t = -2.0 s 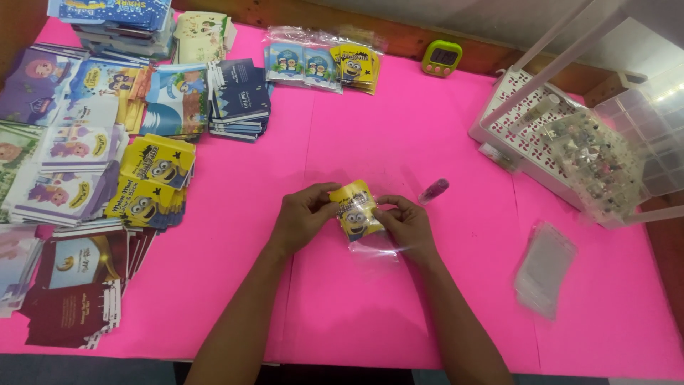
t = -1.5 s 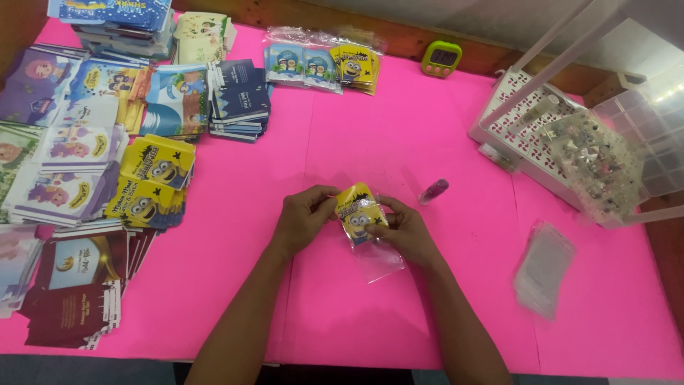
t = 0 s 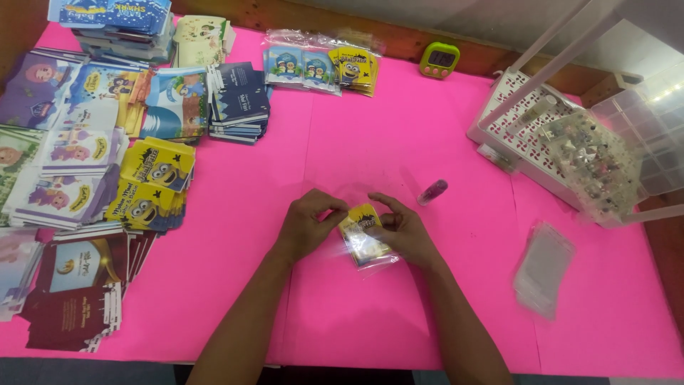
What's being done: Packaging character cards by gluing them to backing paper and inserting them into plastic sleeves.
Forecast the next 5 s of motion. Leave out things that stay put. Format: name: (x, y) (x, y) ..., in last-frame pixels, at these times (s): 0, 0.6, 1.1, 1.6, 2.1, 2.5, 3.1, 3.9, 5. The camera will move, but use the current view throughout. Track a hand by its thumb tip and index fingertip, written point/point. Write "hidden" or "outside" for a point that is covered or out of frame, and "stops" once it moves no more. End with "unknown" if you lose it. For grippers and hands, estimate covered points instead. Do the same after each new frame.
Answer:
yellow Minion card in clear sleeve: (366, 234) (365, 237) (364, 238) (369, 242) (364, 215) (338, 146) (356, 70) (351, 69) (351, 69)
stack of clear plastic sleeves: (543, 269) (543, 269) (543, 269) (543, 269) (543, 269) (543, 269) (543, 269) (543, 269) (532, 260)
left hand: (344, 211)/(348, 210) (349, 217)/(347, 213) (349, 215)/(345, 213) (357, 229)/(353, 218) (337, 202)/(324, 168) (329, 148)/(298, 112) (343, 55)/(334, 10) (351, 138)/(352, 136) (350, 169)/(354, 165)
right hand: (365, 233)/(369, 196) (364, 235)/(367, 196) (365, 235)/(368, 199) (367, 234)/(369, 200) (364, 230)/(365, 202) (372, 218)/(378, 194) (370, 218)/(368, 206) (376, 235)/(377, 232) (501, 274)/(570, 254)

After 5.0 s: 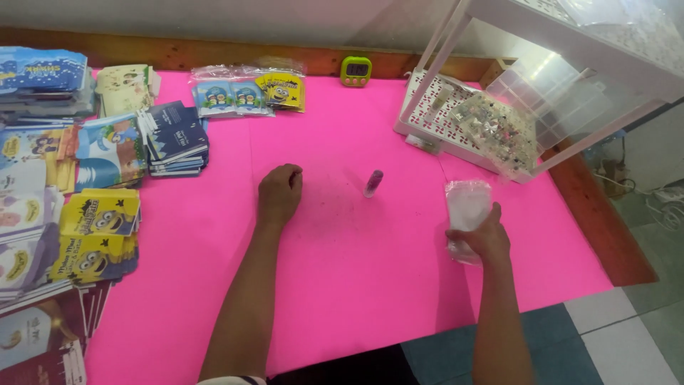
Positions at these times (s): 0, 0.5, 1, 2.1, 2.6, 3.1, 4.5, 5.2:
stack of clear plastic sleeves: (468, 218) (455, 213) (401, 166) stops
purple glue stick: (373, 183) (373, 183) (373, 183) (373, 183) (373, 183) (373, 183) (353, 171) (370, 162)
yellow Minion card with white back: (94, 235) (94, 235) (94, 235) (94, 235) (94, 221) (269, 176) (329, 207) (334, 213)
left hand: (297, 175)/(299, 172) (298, 175)/(300, 171) (297, 175)/(299, 172) (130, 211)/(128, 202) (128, 202)/(125, 205) (241, 158)/(243, 155) (314, 179)/(326, 166) (332, 192)/(345, 182)
right hand: (445, 235)/(494, 205) (434, 231)/(477, 192) (395, 190)/(405, 135) (389, 199)/(390, 198) (391, 198)/(391, 198) (369, 198)/(399, 166) (357, 175)/(357, 155) (371, 167)/(374, 147)

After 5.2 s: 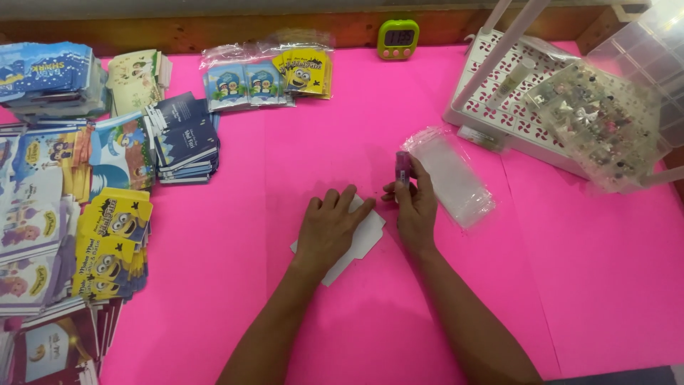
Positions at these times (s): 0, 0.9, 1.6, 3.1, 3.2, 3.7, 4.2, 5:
purple glue stick: (403, 173) (404, 174) (400, 179) (389, 188) (386, 190) (363, 194) (342, 199) (388, 208)
yellow Minion card with white back: (354, 237) (349, 244) (352, 243) (359, 245) stops
left hand: (353, 211)/(370, 200) (356, 205)/(355, 209) (353, 198)/(349, 205) (320, 191)/(323, 185) (333, 208)/(331, 190) (334, 224)/(336, 182) (332, 228)/(336, 183) (331, 229)/(335, 189)
right hand: (402, 184)/(409, 157) (403, 184)/(412, 158) (403, 190)/(426, 160) (387, 196)/(416, 164) (385, 197)/(415, 163) (360, 204)/(376, 183) (345, 200)/(338, 182) (386, 215)/(384, 195)

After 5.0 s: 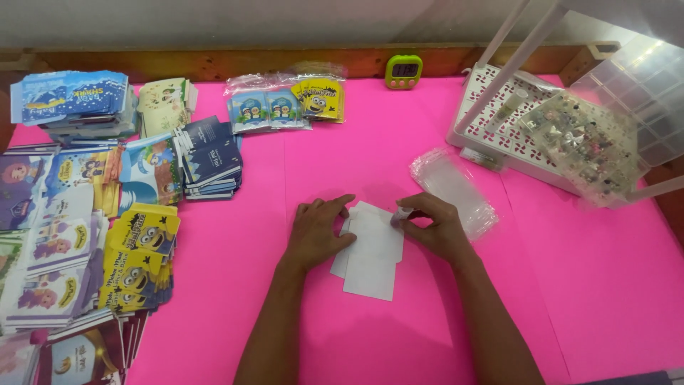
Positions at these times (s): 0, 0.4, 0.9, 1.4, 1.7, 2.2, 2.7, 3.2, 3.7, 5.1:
purple glue stick: (401, 216) (370, 226) (366, 225) (352, 233) (358, 217) (380, 223) (429, 208) (425, 202) (423, 201) (417, 196)
left hand: (348, 236)/(352, 200) (326, 222)/(341, 183) (352, 254)/(345, 184) (354, 260)/(347, 187) (355, 265)/(350, 192) (354, 254)/(354, 202) (355, 242)/(352, 208) (356, 237)/(352, 210) (358, 237)/(354, 212) (354, 237)/(351, 217)
right hand: (400, 222)/(399, 203) (369, 234)/(374, 210) (367, 232)/(370, 209) (354, 239)/(348, 220) (356, 221)/(355, 205) (382, 232)/(386, 210) (418, 209)/(424, 204) (416, 204)/(418, 195) (414, 208)/(420, 187) (386, 244)/(393, 222)

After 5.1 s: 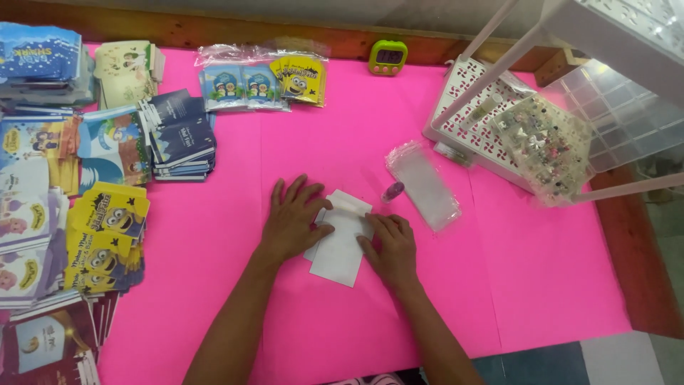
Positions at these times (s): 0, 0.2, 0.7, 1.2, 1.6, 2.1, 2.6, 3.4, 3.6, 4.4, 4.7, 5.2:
left hand: (330, 227)/(329, 208) (332, 225)/(339, 201) (327, 227)/(319, 209) (329, 225)/(327, 213) (331, 220)/(328, 223) (328, 235)/(335, 222) (318, 239)/(326, 226) (323, 239)/(331, 230) (327, 241)/(336, 229) (335, 243)/(344, 229) (335, 244)/(350, 229) (332, 244)/(347, 234)
right hand: (360, 236)/(368, 215) (360, 236)/(363, 222) (367, 241)/(368, 223) (364, 244)/(364, 221) (366, 237)/(358, 210) (360, 234)/(349, 222) (359, 234)/(349, 224) (359, 243)/(366, 231) (368, 243)/(367, 228) (348, 273)/(349, 237) (355, 260)/(347, 237) (353, 276)/(351, 255)

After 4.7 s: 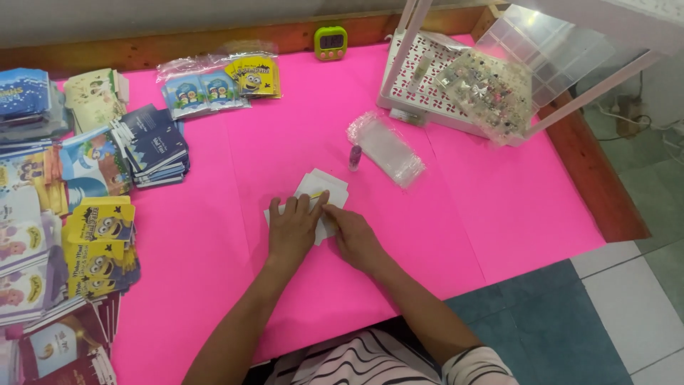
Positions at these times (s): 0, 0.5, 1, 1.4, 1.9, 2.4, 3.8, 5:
yellow Minion card with white back: (320, 219) (318, 219) (310, 214) (310, 210) (313, 223) (316, 227) (311, 234) (303, 219)
left hand: (310, 213)/(321, 197) (309, 215)/(321, 203) (277, 224)/(262, 217) (288, 217)/(273, 205) (289, 225)/(294, 226) (293, 231)/(307, 223) (301, 234)/(307, 230) (289, 219)/(293, 221)
right hand: (334, 227)/(322, 207) (334, 241)/(329, 224) (324, 261)/(327, 231) (322, 266)/(321, 235) (322, 266)/(317, 239) (322, 260)/(322, 235) (316, 230)/(320, 211) (391, 164)/(397, 155)

